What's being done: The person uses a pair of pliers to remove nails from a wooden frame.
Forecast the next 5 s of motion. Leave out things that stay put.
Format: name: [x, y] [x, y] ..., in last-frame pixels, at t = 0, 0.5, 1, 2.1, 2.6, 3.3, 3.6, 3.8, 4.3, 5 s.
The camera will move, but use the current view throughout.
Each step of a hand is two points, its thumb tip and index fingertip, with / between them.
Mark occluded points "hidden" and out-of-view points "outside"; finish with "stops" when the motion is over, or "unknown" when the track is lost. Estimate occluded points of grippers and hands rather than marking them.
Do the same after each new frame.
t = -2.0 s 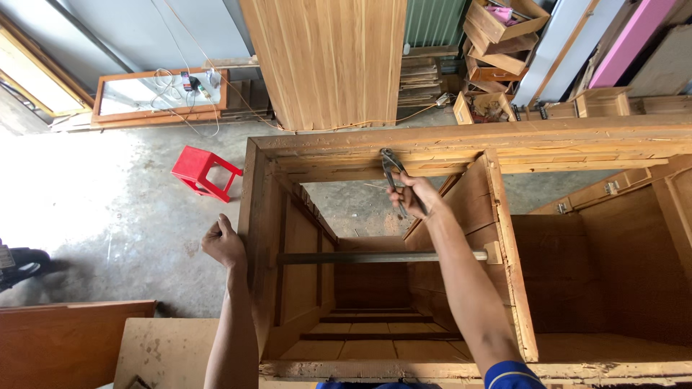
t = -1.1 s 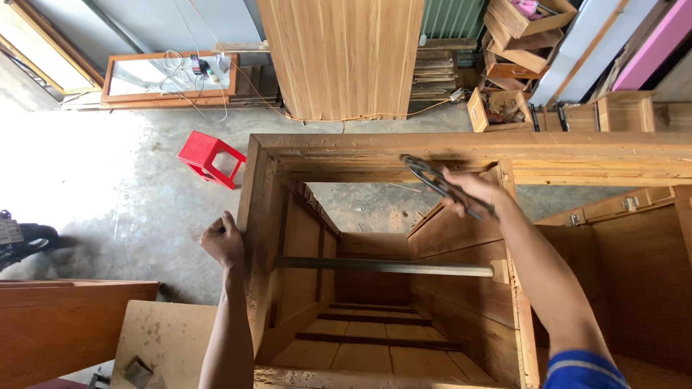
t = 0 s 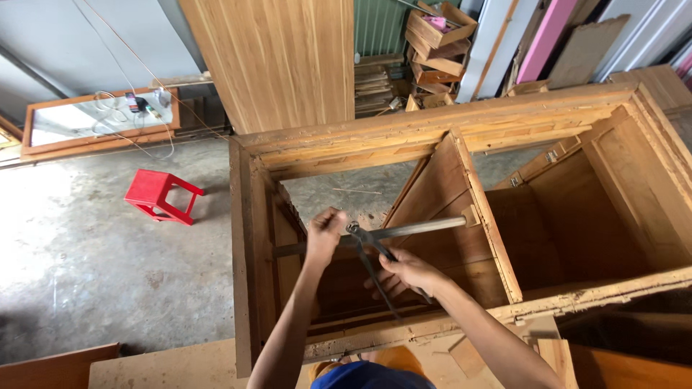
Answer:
long-handled metal pincer pliers: [375, 256] [388, 172] [389, 164] [402, 163] [396, 161] [395, 162] [396, 162] [401, 159] [397, 209] [418, 274]
left hand: [343, 215]/[346, 221] [204, 248]/[203, 252] [205, 239]/[220, 255] [214, 239]/[228, 258] [212, 240]/[225, 260] [214, 239]/[227, 260] [213, 239]/[227, 259] [215, 240]/[228, 260] [311, 215]/[314, 212] [384, 230]/[386, 237]
right hand: [376, 253]/[371, 260] [392, 168]/[384, 164] [395, 159]/[382, 157] [406, 152]/[397, 167] [400, 161]/[397, 163] [401, 158]/[385, 156] [398, 158]/[390, 163] [406, 161]/[405, 164] [403, 209]/[393, 214] [414, 277]/[403, 273]

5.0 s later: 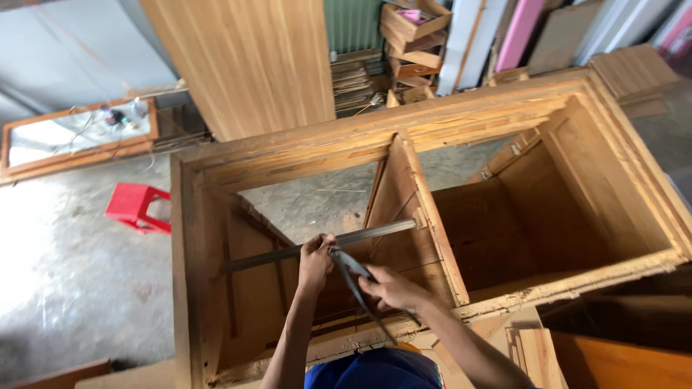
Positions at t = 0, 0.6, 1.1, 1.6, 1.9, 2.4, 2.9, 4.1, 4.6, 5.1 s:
long-handled metal pincer pliers: [360, 280] [378, 322] [385, 300] [402, 273] [419, 206] [415, 129] [407, 125] [414, 151] [400, 201] [387, 207]
left hand: [332, 235]/[333, 243] [347, 262]/[381, 275] [344, 268]/[352, 270] [343, 262]/[360, 277] [185, 220]/[198, 224] [179, 216]/[188, 243] [179, 220]/[191, 245] [184, 222]/[192, 235] [334, 190]/[342, 204] [289, 208]/[287, 215]
right hand: [353, 284]/[348, 279] [390, 300]/[360, 324] [392, 355]/[408, 292] [443, 255]/[438, 260] [426, 201]/[449, 189] [423, 127]/[452, 101] [412, 129]/[442, 107] [444, 142]/[445, 142] [443, 201]/[446, 188] [403, 195]/[431, 169]

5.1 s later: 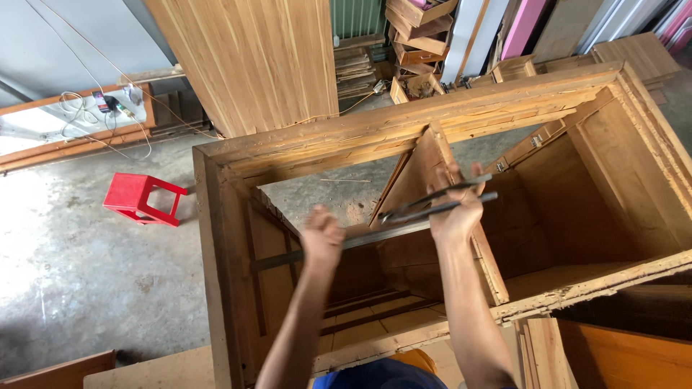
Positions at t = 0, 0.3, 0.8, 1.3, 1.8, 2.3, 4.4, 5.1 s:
long-handled metal pincer pliers: [430, 204] [433, 144] [414, 123] [395, 124] [408, 131] [413, 135] [415, 212] [414, 236]
left hand: [322, 205]/[321, 213] [218, 202]/[221, 211] [217, 208]/[214, 241] [219, 209]/[219, 240] [216, 211]/[209, 238] [210, 214]/[204, 241] [379, 214]/[382, 227] [418, 220]/[408, 233]
right hand: [449, 193]/[477, 166] [445, 131]/[492, 108] [424, 111]/[465, 95] [387, 118]/[432, 106] [436, 115]/[438, 118] [432, 126]/[445, 126] [455, 208]/[453, 217] [449, 255]/[435, 241]

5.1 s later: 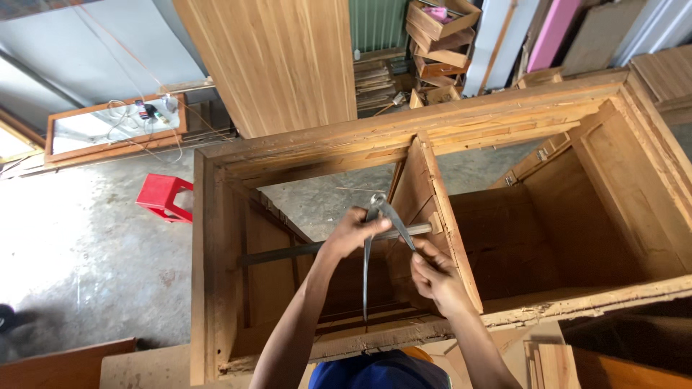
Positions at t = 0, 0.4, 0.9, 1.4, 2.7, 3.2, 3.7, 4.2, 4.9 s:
long-handled metal pincer pliers: [383, 236] [390, 175] [386, 161] [390, 169] [389, 156] [380, 155] [384, 166] stops
left hand: [388, 220]/[379, 232] [242, 201]/[254, 225] [206, 222]/[213, 236] [207, 224]/[214, 240] [210, 221]/[217, 237] [213, 222]/[220, 239] [214, 222]/[222, 238] [214, 224]/[220, 239] [339, 199]/[342, 207]
right hand: [412, 255]/[402, 241] [397, 177]/[394, 165] [396, 156]/[394, 152] [398, 173]/[394, 179] [390, 162]/[390, 167] [378, 162]/[370, 164] [380, 175]/[380, 181] [387, 186]/[393, 176] [392, 187]/[398, 170]

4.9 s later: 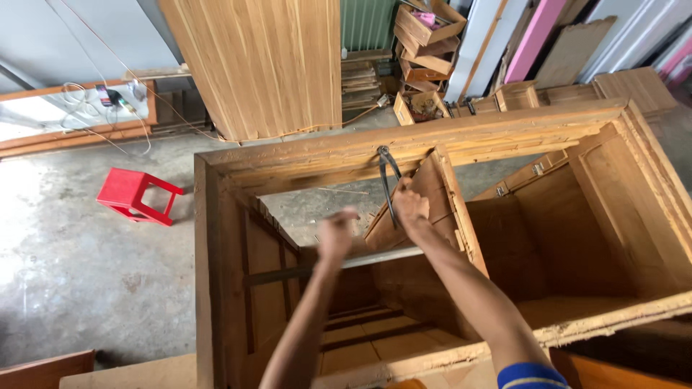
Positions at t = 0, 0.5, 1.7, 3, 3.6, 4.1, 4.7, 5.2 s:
long-handled metal pincer pliers: [390, 178] [389, 175] [391, 180] [412, 119] [469, 300] [482, 303] [494, 306] [498, 315]
left hand: [352, 214]/[355, 221] [387, 193]/[393, 211] [311, 216]/[322, 210] [188, 247]/[193, 253] [342, 163]/[347, 158] [386, 124]/[376, 122] [428, 216]/[437, 216] [514, 296]/[491, 301]
right hand: [402, 199]/[408, 182] [400, 181]/[398, 183] [403, 181]/[376, 199] [425, 108]/[418, 122] [492, 327]/[461, 304] unknown

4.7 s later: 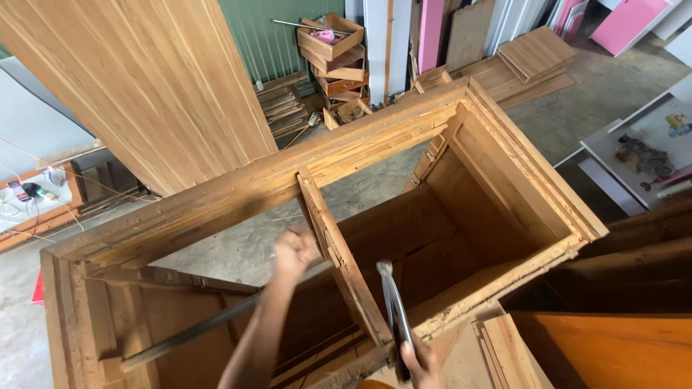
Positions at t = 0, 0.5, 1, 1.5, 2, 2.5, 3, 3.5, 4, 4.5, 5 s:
long-handled metal pincer pliers: [396, 311] [385, 325] [386, 369] [427, 256] [372, 197] [328, 176] [367, 196] [336, 170] [323, 161] [317, 170] [306, 175]
left hand: [295, 246]/[305, 243] [368, 311]/[356, 320] [382, 341]/[375, 358] [321, 234]/[323, 251] [329, 210]/[326, 217] [325, 203]/[328, 213] [252, 253]/[264, 272] [248, 260]/[256, 275] [247, 261]/[256, 278] stops
right hand: [404, 342]/[393, 345] [367, 369]/[390, 366] outside [430, 286]/[411, 258] [394, 225]/[373, 206] [356, 210]/[347, 191] [398, 207]/[378, 193] [358, 194]/[347, 170] [348, 166]/[339, 158] [337, 182]/[333, 167] [320, 192]/[324, 175]

